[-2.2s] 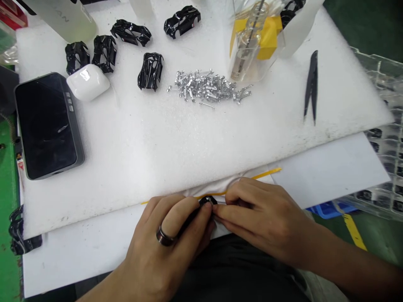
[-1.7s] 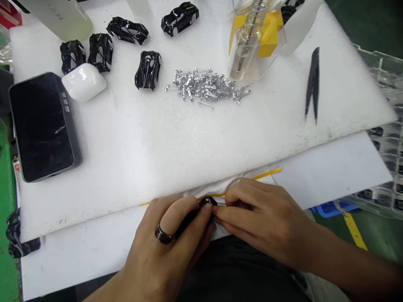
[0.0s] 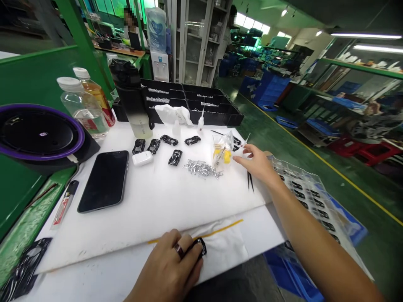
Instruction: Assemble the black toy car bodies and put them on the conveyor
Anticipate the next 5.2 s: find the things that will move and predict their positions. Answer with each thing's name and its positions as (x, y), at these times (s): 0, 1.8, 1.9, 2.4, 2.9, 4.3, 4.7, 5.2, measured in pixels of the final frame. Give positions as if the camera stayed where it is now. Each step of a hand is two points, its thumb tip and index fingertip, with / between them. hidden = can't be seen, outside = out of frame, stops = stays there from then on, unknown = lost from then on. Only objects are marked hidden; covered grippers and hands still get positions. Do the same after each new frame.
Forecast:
black tweezers: (250, 180) (262, 185) (243, 202) (228, 224) (233, 235) (239, 239) (239, 240) (258, 163)
right hand: (234, 156)/(242, 151) (253, 186)/(259, 183) (232, 207)/(233, 201) (215, 233)/(211, 231) (215, 242)/(208, 234) (218, 247)/(212, 245) (221, 250)/(215, 247) (249, 166)/(256, 158)

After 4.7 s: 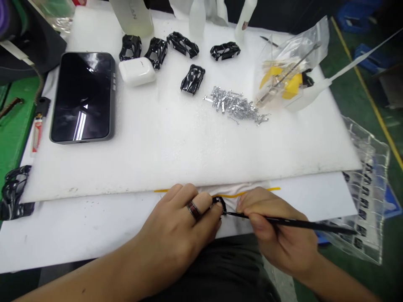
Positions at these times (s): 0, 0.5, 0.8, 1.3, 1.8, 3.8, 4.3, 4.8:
black tweezers: (291, 222) (345, 105) (308, 114) stops
white glue bottle with long nozzle: (307, 96) (307, 96) (307, 96) (345, 162) (316, 214) (307, 217) (349, 210) (387, 75)
left hand: (218, 218)/(224, 209) (217, 216)/(222, 214) (215, 215)/(222, 213) (218, 218)/(221, 212) (215, 215)/(225, 206) (212, 217)/(222, 206) (215, 217)/(224, 209) (212, 212)/(219, 215)
right hand: (252, 222)/(247, 221) (324, 110)/(340, 98) (292, 109)/(310, 95) (348, 154)/(324, 141) (335, 207)/(286, 200) (290, 201)/(276, 211) (336, 198)/(326, 183) (360, 74)/(372, 66)

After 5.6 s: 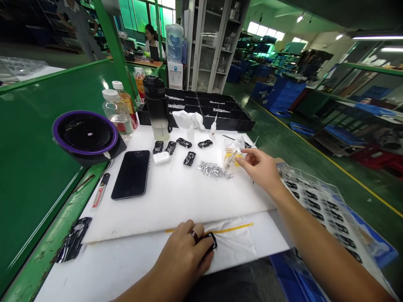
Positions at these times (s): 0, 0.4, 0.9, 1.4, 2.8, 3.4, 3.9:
thin metal rod tool: (234, 157) (251, 151) (233, 216) (230, 221) (231, 225) (229, 225) (250, 160)
left hand: (208, 247)/(214, 246) (209, 247)/(215, 244) (210, 246)/(215, 240) (210, 246)/(215, 238) (209, 248)/(215, 239) (209, 247)/(215, 239) (208, 244)/(212, 245)
right hand: (239, 156)/(242, 152) (260, 147)/(261, 150) (232, 208)/(234, 212) (228, 214)/(230, 214) (227, 217)/(231, 220) (226, 216)/(231, 220) (259, 154)/(258, 154)

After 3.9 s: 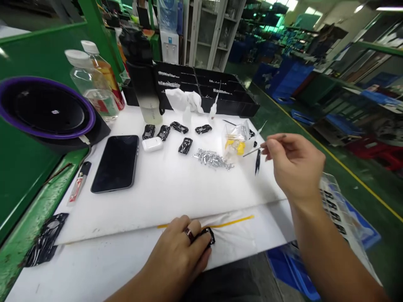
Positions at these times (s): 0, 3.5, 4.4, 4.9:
black toy car body: (207, 236) outside outside outside
thin metal rod tool: (258, 149) hidden (232, 147) (232, 147)
black toy car body: hidden hidden (17, 208) (34, 198)
right hand: (271, 142)/(270, 142) outside outside outside/(142, 295)

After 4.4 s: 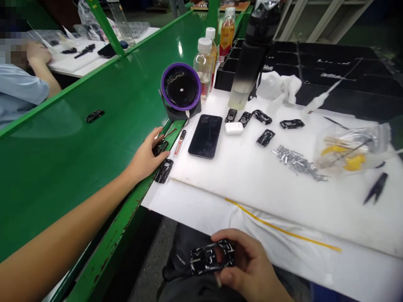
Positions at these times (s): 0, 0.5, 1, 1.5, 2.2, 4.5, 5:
black toy car body: (212, 257) (222, 250) (225, 256) (235, 255) (272, 268) (22, 164) outside
left hand: (170, 152)/(163, 128) (171, 148)/(169, 128) (172, 147)/(163, 129) (164, 146)/(159, 131) (224, 191)/(216, 191) (24, 172)/(34, 163) outside
right hand: (220, 281)/(214, 241) (226, 276)/(225, 237) (225, 285)/(228, 243) (229, 279)/(232, 243) (265, 281)/(261, 244) unknown

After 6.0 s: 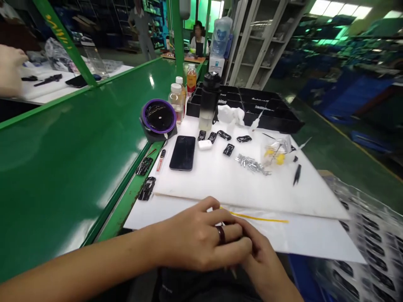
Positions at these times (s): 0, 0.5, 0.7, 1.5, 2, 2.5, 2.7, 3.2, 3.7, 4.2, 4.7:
black toy car body: (124, 188) (252, 190) (242, 182) (238, 183) (238, 187) (242, 185) (241, 186) (242, 188) (240, 186) stops
small silver part: hidden hidden hidden hidden (251, 172) (253, 169) (253, 171) (248, 173) (241, 175) (242, 174) (252, 170)
left hand: (236, 247)/(244, 246) (251, 199)/(264, 173) (243, 189)/(247, 159) (235, 183)/(242, 168) (238, 189)/(244, 171) (244, 184)/(245, 161) (245, 184)/(245, 163) (245, 184)/(246, 172) (244, 179)/(248, 170) stops
right hand: (231, 244)/(222, 217) (251, 194)/(244, 192) (247, 177)/(246, 190) (243, 183)/(243, 179) (252, 173)/(253, 176) (254, 170)/(252, 165) (254, 171)/(248, 166) (250, 173)/(253, 170) (244, 176)/(244, 175) (245, 176)/(247, 177) (255, 171)/(245, 162)

